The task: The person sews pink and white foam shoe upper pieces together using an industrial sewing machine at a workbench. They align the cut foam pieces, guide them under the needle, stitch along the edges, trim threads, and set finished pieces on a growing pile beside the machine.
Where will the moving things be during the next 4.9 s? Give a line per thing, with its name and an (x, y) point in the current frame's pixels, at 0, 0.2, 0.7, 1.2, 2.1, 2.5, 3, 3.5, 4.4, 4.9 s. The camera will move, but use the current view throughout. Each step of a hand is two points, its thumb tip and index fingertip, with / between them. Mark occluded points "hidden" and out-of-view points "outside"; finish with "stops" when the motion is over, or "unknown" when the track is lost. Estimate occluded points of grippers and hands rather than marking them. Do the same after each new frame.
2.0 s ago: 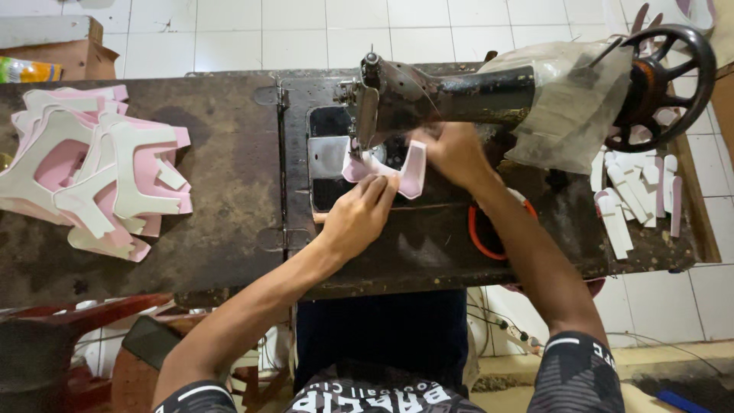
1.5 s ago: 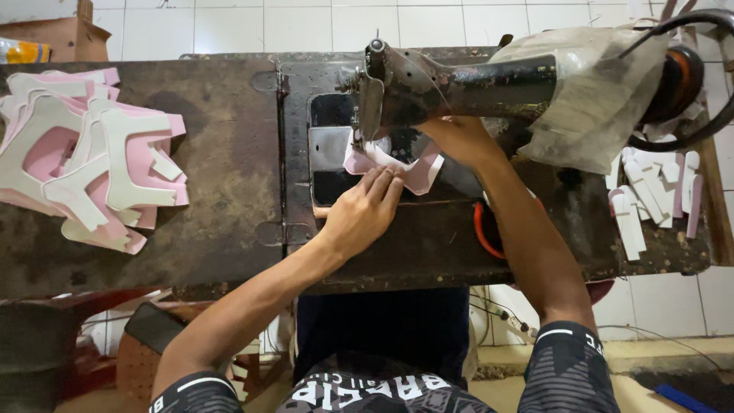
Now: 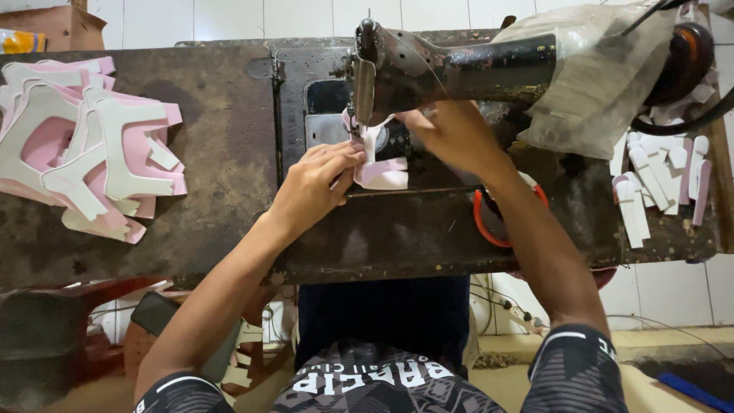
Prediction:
left hand: (354, 171)/(360, 157) (354, 168)/(359, 154) (371, 190)/(372, 175) (367, 194)/(367, 176) (365, 192)/(373, 172) (367, 189)/(371, 172) (367, 188)/(372, 169) (362, 183)/(367, 167) (359, 185)/(371, 162) (355, 173)/(373, 153)
right hand: (398, 122)/(410, 121) (389, 187)/(413, 170) (400, 192)/(403, 186) (401, 193)/(401, 181) (395, 151)/(400, 132) (363, 125)/(383, 126) (393, 123)/(405, 110) (400, 190)/(394, 176) (406, 184)/(397, 170) (403, 177)/(393, 162)

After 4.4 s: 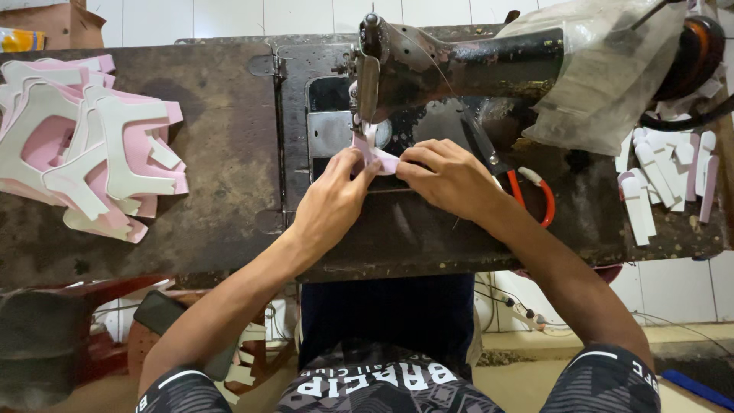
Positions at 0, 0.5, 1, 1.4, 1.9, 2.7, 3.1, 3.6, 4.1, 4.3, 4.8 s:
pink and white foam shoe upper: (373, 155) (374, 143) (373, 142) (386, 125) (381, 122) (309, 113) (296, 149) (297, 139) (311, 86) (304, 89) (318, 98)
black spoked sewing machine handwheel: (700, 55) (700, 55) (700, 55) (700, 55) (700, 55) (700, 55) (700, 55) (700, 55) (696, 55) (696, 55) (733, 50)
left hand: (361, 183)/(374, 159) (358, 170)/(376, 150) (342, 192)/(358, 149) (360, 156)/(356, 145) (354, 147)/(350, 116) (353, 165)/(342, 146) (365, 165)/(354, 154) (367, 150)/(345, 129) (353, 135)/(336, 120) (349, 134)/(335, 119) (320, 112)/(319, 98)
right hand: (409, 181)/(400, 168) (406, 174)/(396, 160) (399, 184)/(381, 168) (379, 173)/(373, 163) (399, 106)/(392, 87) (405, 100)/(400, 111) (407, 97)/(395, 96) (401, 95)/(391, 102) (628, 57)/(629, 46) (679, 27)/(679, 22) outside

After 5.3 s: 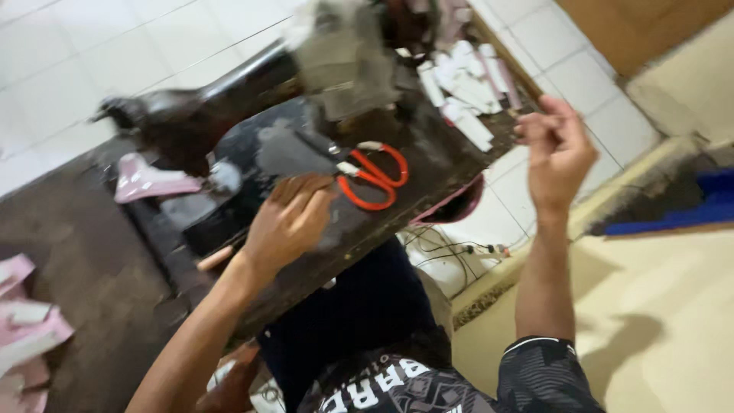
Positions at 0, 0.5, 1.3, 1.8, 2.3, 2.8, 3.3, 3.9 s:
pink foam strap: (505, 85) (505, 85) (505, 85) (505, 85) (505, 85) (505, 79) (492, 81) (492, 71)
left hand: (323, 208)/(327, 195) (431, 129)/(434, 106) (433, 131)/(434, 115) (432, 136)/(431, 120) (433, 134)/(432, 114) stops
right hand: (534, 115)/(545, 98) (487, 127)/(492, 113) (471, 135)/(478, 129) (476, 106)/(475, 111) (486, 90)/(489, 96) (503, 90)/(513, 79) (496, 92)/(506, 89) (491, 85)/(498, 76)

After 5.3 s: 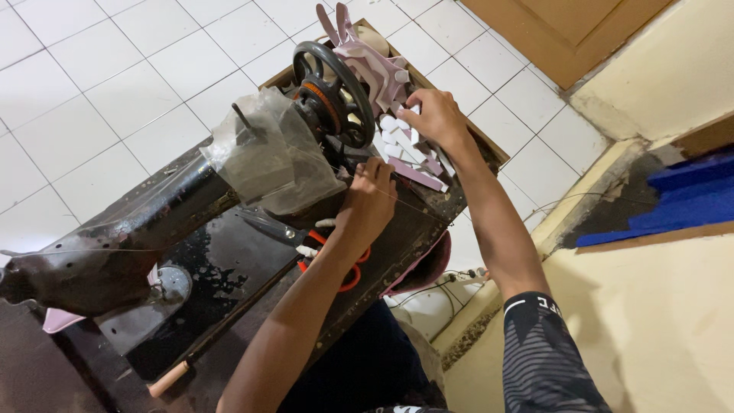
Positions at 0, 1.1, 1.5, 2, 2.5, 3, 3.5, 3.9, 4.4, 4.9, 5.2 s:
pink and white foam strap: hidden (457, 150) (407, 233) (266, 332) hidden hidden hidden hidden (211, 366) (206, 410) (231, 390)
left hand: (393, 185)/(392, 171) (386, 199)/(390, 174) (379, 262)/(377, 245) (266, 334)/(242, 315) (342, 362)/(317, 324) (429, 397)/(436, 374) (219, 384)/(224, 370) unknown
right hand: (399, 112)/(408, 104) (474, 128)/(467, 116) (423, 205)/(419, 195) (279, 299)/(267, 285) outside/(192, 404) outside outside (222, 360)/(219, 346) (206, 316)/(205, 305) (196, 394)/(173, 401) (220, 376)/(212, 377)

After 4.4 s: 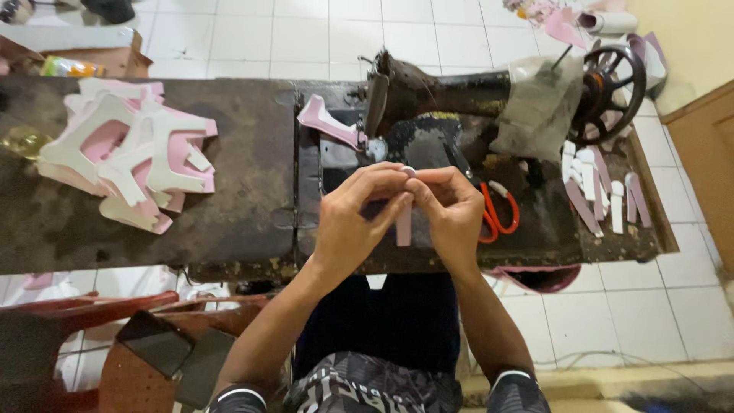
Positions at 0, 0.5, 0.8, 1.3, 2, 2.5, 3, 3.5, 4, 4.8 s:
pink and white foam shoe upper: (329, 123) (329, 123) (329, 123) (329, 123) (329, 123) (330, 125) (342, 152) (342, 153) (342, 153) (339, 146)
pink and white foam strap: (405, 210) (384, 232) (380, 243) (377, 211) (396, 212) (403, 142) (397, 152) (391, 162) (392, 162) (389, 154)
left hand: (407, 195)/(406, 175) (379, 219)/(381, 213) (384, 228)/(381, 222) (370, 197)/(354, 187) (387, 217)/(385, 206) (338, 145)/(332, 139) (361, 183)/(360, 161) (352, 194)/(353, 176) (353, 191)/(354, 173) (348, 188)/(363, 157)
right hand: (413, 182)/(416, 176) (390, 217)/(392, 204) (383, 229)/(389, 221) (490, 339)/(509, 349) (393, 243)/(407, 188) (393, 96)/(384, 97) (412, 150)/(411, 143) (385, 160)/(387, 161) (383, 161)/(386, 161) (623, 76)/(629, 61)

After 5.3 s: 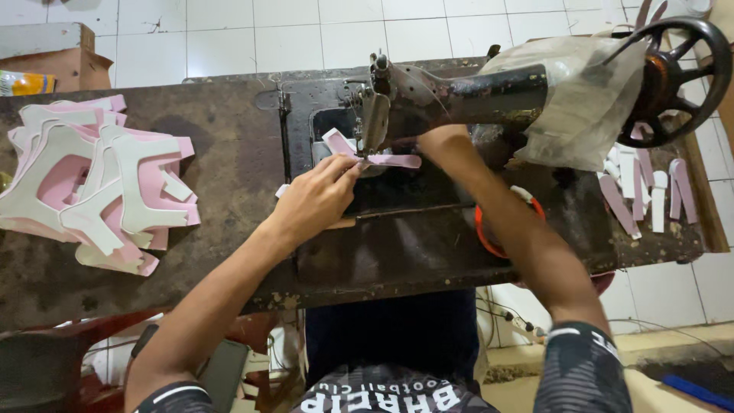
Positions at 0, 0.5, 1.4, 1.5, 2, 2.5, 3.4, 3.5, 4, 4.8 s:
pink and white foam shoe upper: (339, 150) (337, 148) (336, 140) (335, 138) (334, 137) (346, 154) (394, 195) (395, 194) (396, 188) (380, 165)
left hand: (350, 186)/(356, 168) (349, 192)/(355, 168) (346, 182)/(355, 166) (346, 181)/(355, 165) (348, 180)/(356, 164) (350, 165)/(346, 146) (359, 181)/(356, 170) (358, 178)/(353, 170) (359, 177)/(353, 168) (350, 163)/(349, 155)
right hand: (382, 106)/(381, 99) (392, 170)/(385, 157) (395, 163)/(389, 151) (396, 152)/(399, 142) (405, 99)/(400, 47) (407, 102)/(399, 57) (400, 131)/(396, 108) (397, 130)/(394, 110) (393, 127)/(389, 109) (393, 124)/(402, 59)

